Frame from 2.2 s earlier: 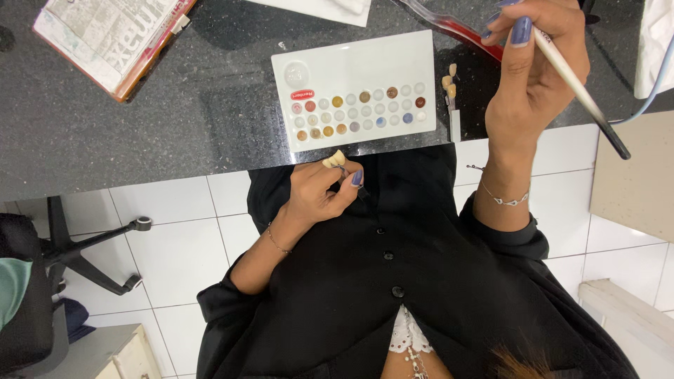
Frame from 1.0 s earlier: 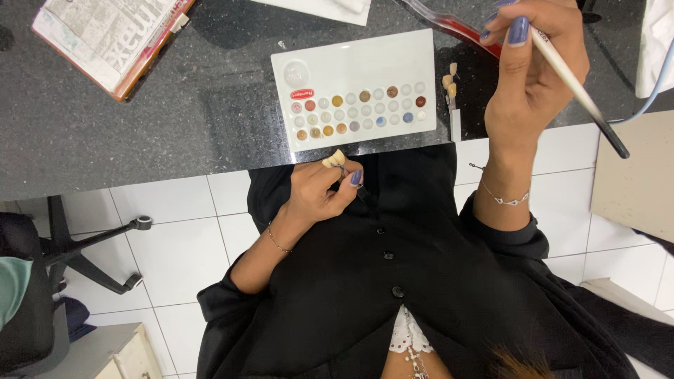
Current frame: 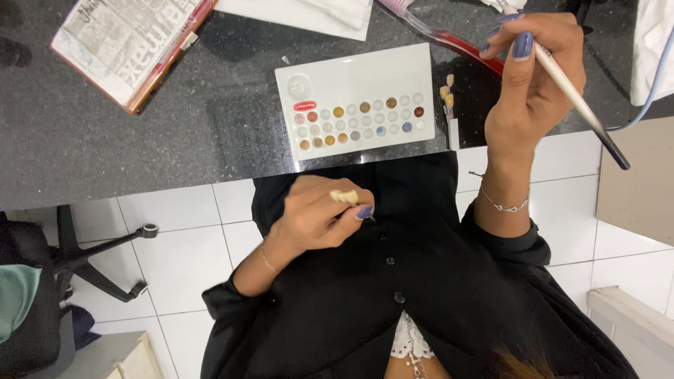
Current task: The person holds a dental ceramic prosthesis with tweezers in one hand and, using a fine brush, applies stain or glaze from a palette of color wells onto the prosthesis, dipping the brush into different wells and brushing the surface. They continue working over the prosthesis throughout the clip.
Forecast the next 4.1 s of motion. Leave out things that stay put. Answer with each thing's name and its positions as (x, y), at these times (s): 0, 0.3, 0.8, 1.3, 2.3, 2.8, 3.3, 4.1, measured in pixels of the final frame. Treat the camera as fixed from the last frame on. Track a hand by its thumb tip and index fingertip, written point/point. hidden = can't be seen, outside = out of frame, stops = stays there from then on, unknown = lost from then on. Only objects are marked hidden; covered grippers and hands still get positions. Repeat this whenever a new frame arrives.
fine brush with white and black handle: (558, 76) (550, 76) (550, 72) (547, 75) (544, 68) (510, 85) stops
ivory ceramic dental bridge: (344, 197) (289, 166) (305, 152) (288, 172) (300, 162) (290, 148) (297, 146) (289, 132)
metal tweezers: (363, 213) (329, 184) (337, 171) (329, 166) (338, 158) (332, 160) (334, 162) (328, 159)
left hand: (365, 197)/(362, 200) (326, 164)/(312, 186) (339, 157)/(327, 173) (328, 161)/(335, 154) (341, 156)/(343, 148) (329, 154)/(333, 153) (331, 156)/(327, 165) (323, 146)/(326, 160)
right hand: (522, 43)/(512, 26) (512, 42)/(503, 28) (512, 41)/(502, 26) (509, 41)/(503, 26) (505, 39)/(499, 25) (465, 58)/(461, 49) stops

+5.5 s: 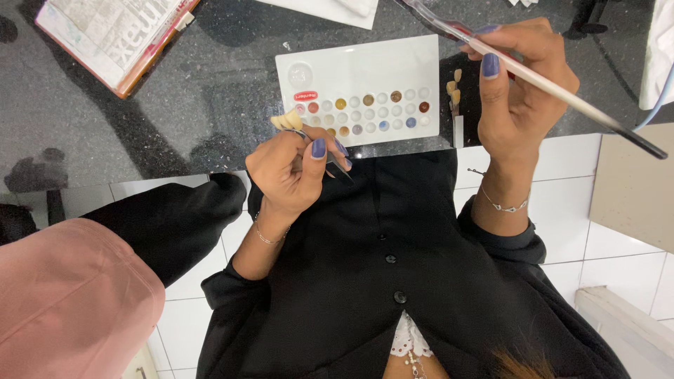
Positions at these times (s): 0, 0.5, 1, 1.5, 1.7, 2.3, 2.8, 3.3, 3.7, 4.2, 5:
fine brush with white and black handle: (538, 81) (551, 76) (562, 74) (571, 77) (572, 82) (570, 79) (583, 84) (573, 70) (531, 74) (534, 78) (527, 86)
ivory ceramic dental bridge: (286, 121) (288, 122) (290, 125) (290, 124) (291, 124) (292, 122) (303, 118) (325, 120) stops
left hand: (321, 141)/(315, 160) (324, 141)/(316, 161) (323, 142)/(316, 162) (325, 141)/(311, 164) (324, 141)/(314, 161) (327, 140)/(319, 162) (331, 136)/(327, 156) (336, 137)/(331, 148) (337, 140)/(330, 149) (333, 138)/(329, 150) (337, 136)/(334, 143)
right hand: (485, 55)/(485, 41) (506, 57)/(504, 43) (519, 62)/(517, 44) (523, 57)/(524, 39) (524, 59)/(527, 42) (525, 55)/(528, 45) (542, 60)/(544, 45) (549, 60)/(543, 43) (495, 58)/(499, 33) (494, 62)/(500, 44) (478, 74)/(482, 60)

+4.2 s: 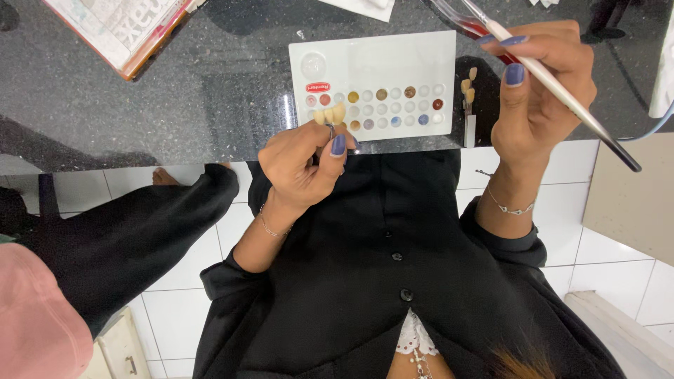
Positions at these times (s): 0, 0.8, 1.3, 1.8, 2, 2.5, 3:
fine brush with white and black handle: (548, 80) (540, 88) (540, 87) (546, 88) (539, 100) (535, 108) (472, 104)
ivory ceramic dental bridge: (330, 115) (331, 113) (334, 112) (335, 113) (333, 113) (274, 148) (291, 143)
metal tweezers: (335, 142) (337, 139) (339, 137) (340, 138) (338, 137) (309, 167) (314, 160)
left hand: (341, 132)/(335, 144) (344, 130)/(341, 138) (349, 132)/(340, 139) (349, 132)/(341, 138) (348, 133)/(340, 139) (303, 156)/(314, 160) (318, 149)/(317, 160)
right hand: (508, 63)/(515, 44) (492, 74)/(496, 60) (493, 71)/(495, 58) (498, 69)/(501, 59) (492, 88)/(493, 80) (485, 97)/(499, 90) (461, 101)/(469, 95)

